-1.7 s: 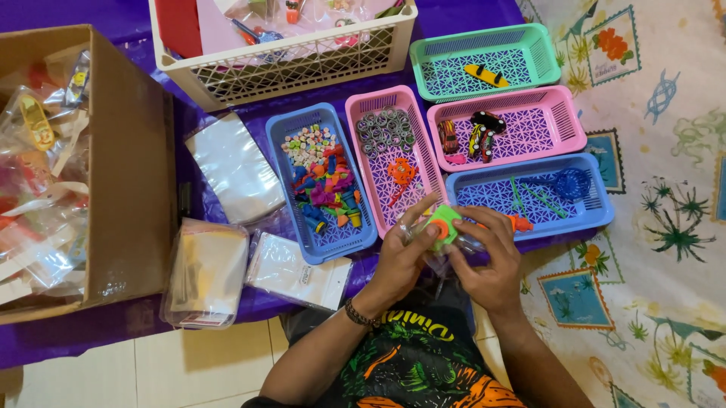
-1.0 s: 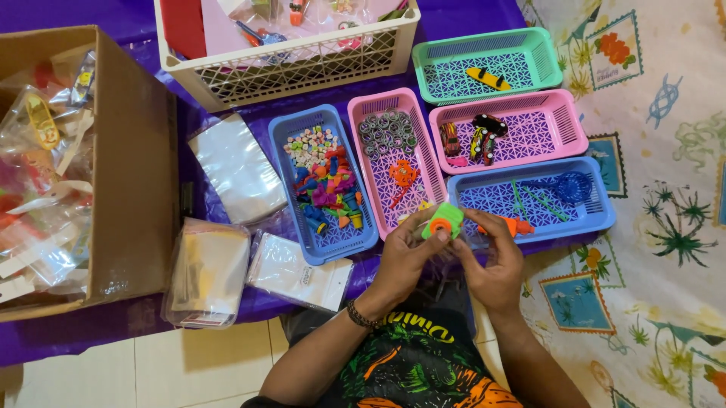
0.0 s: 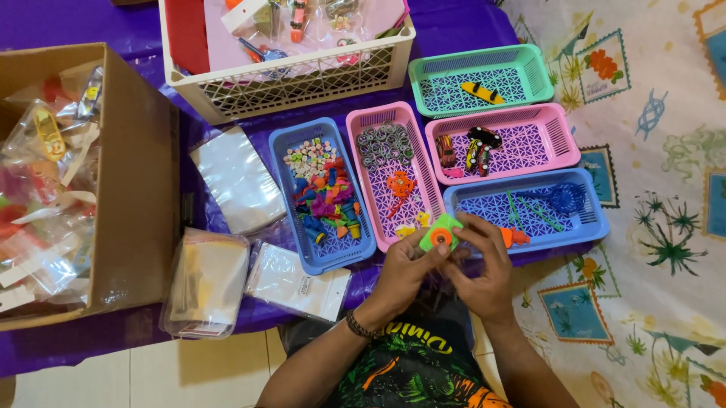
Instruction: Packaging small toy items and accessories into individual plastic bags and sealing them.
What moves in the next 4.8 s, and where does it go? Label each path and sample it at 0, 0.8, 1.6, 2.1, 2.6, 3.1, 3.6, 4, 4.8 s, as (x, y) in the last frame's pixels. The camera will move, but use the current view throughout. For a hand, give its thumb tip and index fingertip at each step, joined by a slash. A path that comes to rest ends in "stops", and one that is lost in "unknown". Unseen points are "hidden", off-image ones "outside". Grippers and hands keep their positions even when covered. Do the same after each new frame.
green toy camera with orange lens: (441, 233) (435, 235) (431, 233) (394, 214) (419, 237) (437, 255) (429, 260) (408, 289) (409, 299)
small clear plastic bag: (438, 263) (435, 256) (430, 250) (410, 230) (424, 239) (435, 250) (426, 256) (408, 281) (409, 290)
left hand: (452, 243)/(451, 225) (444, 239)/(445, 234) (439, 247)/(437, 236) (396, 217)/(408, 205) (374, 240)/(385, 193) (420, 239)/(416, 228) (385, 244)/(388, 243) (384, 253)/(404, 244) (411, 258)/(417, 253)
right hand: (438, 249)/(454, 228) (448, 247)/(460, 225) (447, 239)/(457, 229) (457, 235)/(449, 217) (463, 225)/(483, 188) (454, 217)/(472, 183) (455, 227)/(454, 227) (430, 255)/(429, 256) (421, 262)/(426, 230)

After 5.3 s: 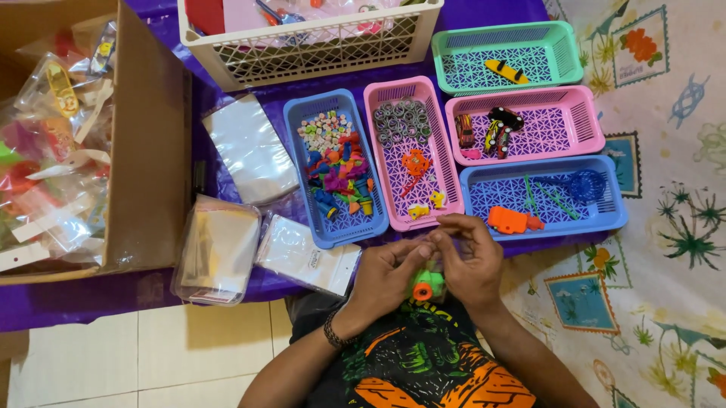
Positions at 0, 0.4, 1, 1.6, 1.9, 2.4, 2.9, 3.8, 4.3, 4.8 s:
green toy camera with orange lens: (427, 287) (416, 277) (406, 290) (360, 250) (354, 250) (361, 252) stops
small clear plastic bag: (427, 278) (419, 269) (409, 280) (361, 243) (355, 245) (362, 246) (361, 246) (366, 248) stops
left hand: (428, 245)/(436, 240) (417, 240)/(426, 229) (413, 248)/(423, 239) (337, 216)/(347, 205) (326, 216)/(336, 206) (339, 216)/(348, 205) (343, 215)/(350, 202) (348, 215)/(357, 204) stops
right hand: (435, 230)/(439, 217) (428, 236)/(430, 232) (422, 231)/(423, 235) (457, 245)/(449, 248) (411, 264)/(402, 264) (437, 266)/(407, 259) (425, 255)/(427, 252) (444, 247)/(446, 264) (426, 267)/(414, 251) (415, 268)/(424, 258)

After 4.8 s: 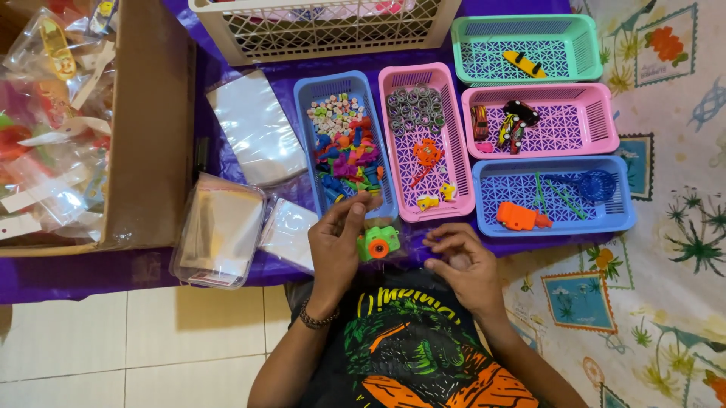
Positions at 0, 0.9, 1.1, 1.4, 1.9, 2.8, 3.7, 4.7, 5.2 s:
green toy camera with orange lens: (378, 244) (418, 254) (421, 257) (424, 262) (430, 271) (413, 237) (406, 260) (279, 201) (99, 146)
small clear plastic bag: (380, 238) (420, 248) (422, 250) (424, 255) (429, 261) (413, 245) (408, 252) (280, 204) (99, 147)
left hand: (363, 204)/(372, 193) (403, 220)/(410, 207) (394, 217)/(401, 210) (399, 221)/(403, 213) (399, 232)/(405, 224) (417, 256)/(419, 241) (385, 227)/(386, 221) (310, 260)/(309, 249) (325, 278)/(317, 259)
right hand: (424, 260)/(434, 251) (451, 220)/(448, 218) (450, 221)/(449, 218) (452, 224)/(450, 214) (458, 229)/(457, 230) (424, 264)/(429, 231) (444, 232)/(439, 237) (287, 201)/(283, 179) (99, 134)/(89, 113)

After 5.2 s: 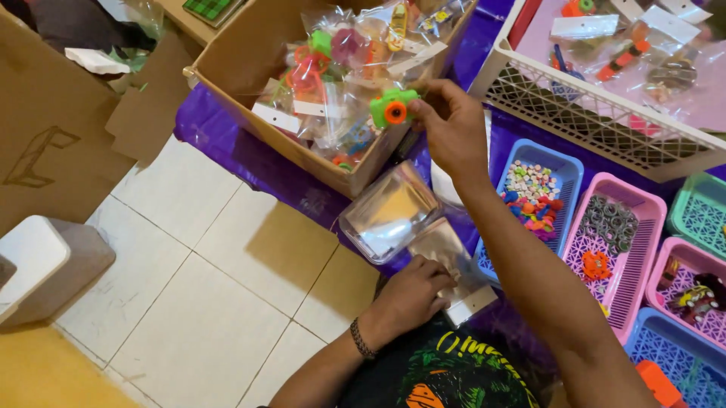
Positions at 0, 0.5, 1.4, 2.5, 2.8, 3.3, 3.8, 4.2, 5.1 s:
green toy camera with orange lens: (392, 108) (367, 103) (375, 99) stops
small clear plastic bag: (391, 108) (366, 104) (375, 99) stops
orange toy camera with green lens: (657, 383) (657, 383) (657, 383) (657, 383) (657, 383) (657, 383) (651, 359) (655, 372) (625, 343)
small clear plastic bag: hidden hidden (399, 217) (551, 337) (585, 343) (640, 360) (590, 348) (576, 336) (594, 347)
left hand: (448, 305)/(450, 285) (441, 298)/(448, 281) (441, 276)/(443, 271) (539, 326)/(538, 326) (574, 352)/(581, 303) (609, 312)/(622, 313) (594, 317)/(596, 308) (579, 298)/(582, 290) (599, 312)/(607, 302)
right hand: (409, 102)/(414, 85) (373, 92)/(382, 86) (412, 207)/(411, 209) (577, 352)/(574, 338) (609, 353)/(607, 345) (672, 377)/(684, 371) (633, 350)/(647, 342) (641, 371)/(658, 358) (649, 359)/(654, 357)

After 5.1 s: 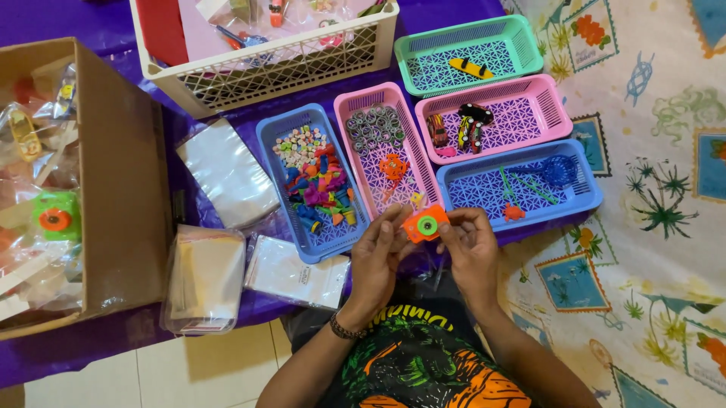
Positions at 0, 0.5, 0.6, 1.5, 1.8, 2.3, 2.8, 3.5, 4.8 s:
orange toy camera with green lens: (425, 224) (416, 227) (416, 228) (416, 230) (413, 231) (414, 236) (413, 233) stops
left hand: (386, 222)/(397, 203) (397, 224)/(397, 200) (397, 224)/(397, 200) (422, 240)/(398, 199) (421, 242)/(397, 201) (405, 232)/(403, 208) (406, 232)/(401, 206) (408, 232)/(404, 208) (426, 246)/(423, 226)
right hand: (443, 223)/(450, 216) (414, 247)/(432, 212) (412, 247)/(432, 210) (439, 235)/(429, 217) (428, 242)/(419, 226) (422, 246)/(418, 226) (420, 249)/(426, 231) (419, 247)/(423, 218) (429, 243)/(449, 207)

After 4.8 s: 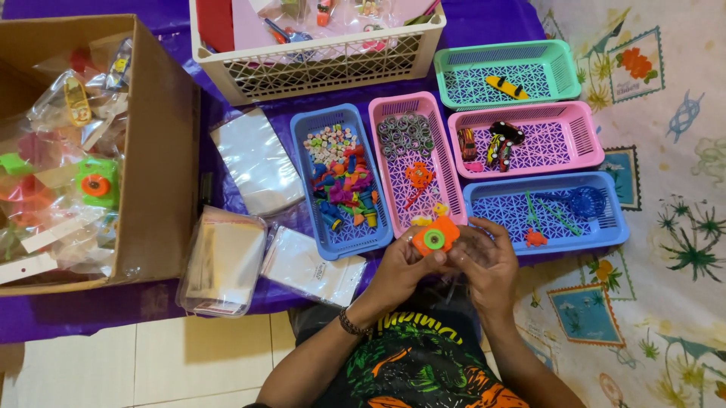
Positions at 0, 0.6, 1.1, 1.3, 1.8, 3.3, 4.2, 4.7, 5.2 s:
orange toy camera with green lens: (436, 237) (437, 235) (441, 236) (447, 231) (445, 231) (445, 230) (450, 228) stops
small clear plastic bag: (437, 256) (438, 253) (441, 256) (445, 253) (445, 253) (445, 252) (449, 248) stops
left hand: (450, 254)/(447, 234) (439, 246)/(442, 225) (447, 253)/(448, 232) (441, 242)/(446, 227) (441, 241)/(448, 227) (440, 250)/(440, 234) (432, 244)/(436, 231) stops
right hand: (451, 251)/(474, 219) (441, 250)/(460, 217) (441, 256)/(447, 237) (448, 250)/(455, 230) (453, 246)/(458, 225) (455, 252)/(467, 232) (463, 248)/(471, 231) stops

